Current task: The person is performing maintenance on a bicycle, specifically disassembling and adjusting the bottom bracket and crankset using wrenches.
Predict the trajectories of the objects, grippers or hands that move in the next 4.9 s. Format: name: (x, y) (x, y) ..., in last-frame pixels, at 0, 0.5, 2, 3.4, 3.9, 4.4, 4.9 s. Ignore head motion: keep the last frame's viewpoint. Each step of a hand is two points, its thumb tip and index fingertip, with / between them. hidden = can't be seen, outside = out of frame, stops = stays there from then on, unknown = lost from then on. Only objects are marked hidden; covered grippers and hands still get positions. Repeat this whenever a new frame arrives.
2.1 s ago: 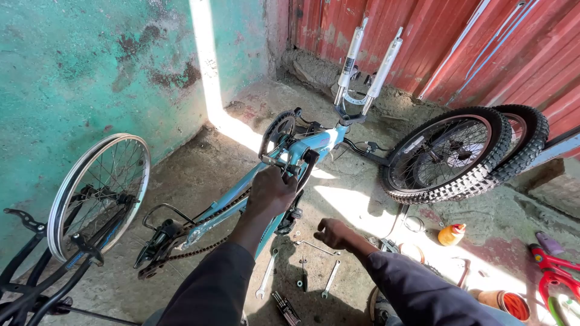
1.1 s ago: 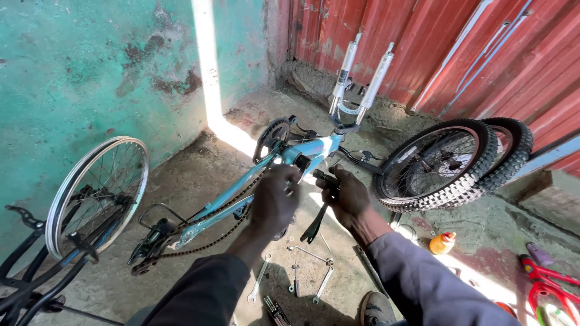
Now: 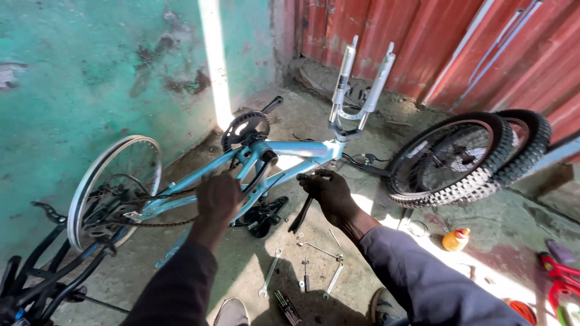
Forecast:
crank puller with black handle: (310, 190) hidden (308, 174) (309, 174) (280, 179) (278, 179) (285, 181)
left hand: (237, 179)/(229, 192) (281, 170)/(298, 183) (283, 190)/(268, 163) (270, 166)/(283, 171) (272, 171)/(288, 179) (269, 170)/(283, 172) (274, 163)/(279, 172)
right hand: (309, 177)/(313, 173) (281, 173)/(294, 168) (312, 182)/(305, 197) (311, 182)/(306, 196) (280, 183)/(278, 191) (277, 180)/(275, 192) (274, 180)/(278, 188)

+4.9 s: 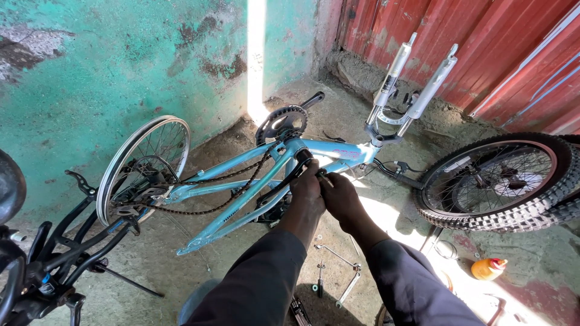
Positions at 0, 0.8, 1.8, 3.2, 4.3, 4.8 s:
left hand: (313, 159)/(316, 169) (312, 164)/(328, 170) (322, 164)/(325, 174) (319, 164)/(326, 170) (322, 166)/(324, 176) (316, 162)/(324, 167)
right hand: (316, 178)/(317, 186) (318, 185)/(321, 190) (327, 185)/(325, 194) stops

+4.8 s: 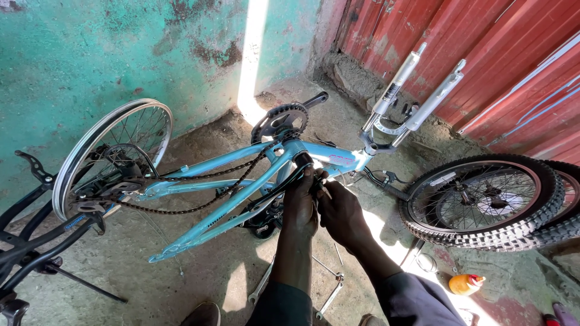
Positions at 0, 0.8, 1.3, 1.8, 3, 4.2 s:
left hand: (310, 166)/(318, 171) (311, 168)/(320, 178) (311, 169)/(313, 173) (309, 175)/(324, 171) (312, 169)/(317, 177) (300, 181)/(302, 194)
right hand: (320, 191)/(318, 195) (320, 192)/(321, 191) (320, 190)/(320, 192) (320, 190)/(319, 191) (319, 187)/(317, 195) (326, 226)/(335, 217)

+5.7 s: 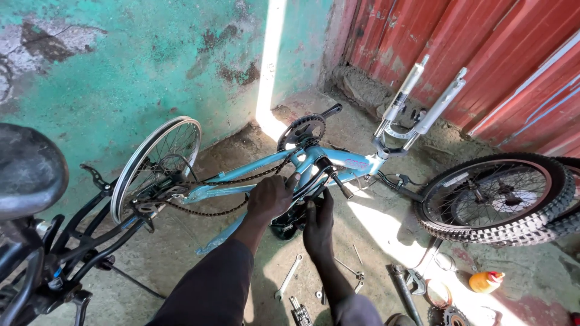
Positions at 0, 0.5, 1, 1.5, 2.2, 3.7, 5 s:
left hand: (294, 174)/(281, 189) (290, 174)/(282, 193) (291, 174)/(283, 194) (287, 186)/(290, 173) (294, 175)/(283, 198) (293, 173)/(287, 197) (297, 178)/(281, 183)
right hand: (310, 204)/(322, 191) (367, 154)/(373, 141) (323, 192)/(317, 192) (316, 185)/(321, 193) (354, 152)/(347, 152) (367, 180)/(353, 173) (341, 178)/(350, 167)

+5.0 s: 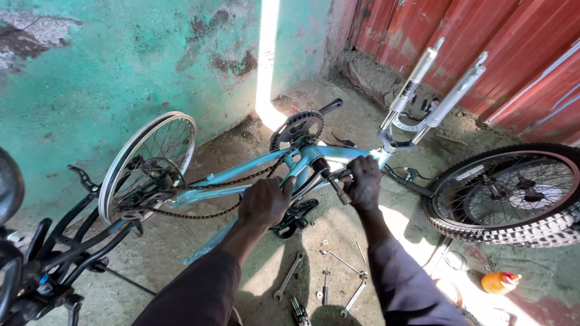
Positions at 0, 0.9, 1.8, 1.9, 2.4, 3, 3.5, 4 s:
left hand: (290, 180)/(274, 185) (304, 201)/(284, 191) (303, 198)/(285, 192) (303, 199)/(285, 193) (296, 182)/(282, 184) (292, 183)/(281, 178) stops
right hand: (336, 182)/(348, 170) (328, 216)/(332, 174) (340, 210)/(338, 195) (341, 210)/(342, 196) (321, 223)/(314, 215) (351, 207)/(322, 200) (330, 211)/(317, 208) (359, 217)/(348, 225)

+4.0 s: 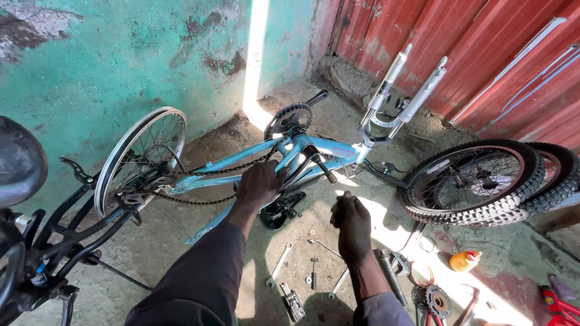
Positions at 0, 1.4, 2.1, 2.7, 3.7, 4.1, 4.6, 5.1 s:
right hand: (348, 192)/(338, 200) (312, 172)/(337, 162) (342, 203)/(328, 207) (317, 175)/(327, 171) (315, 172)/(329, 170) (340, 193)/(321, 201) (332, 162)/(339, 167) (349, 179)/(327, 188)

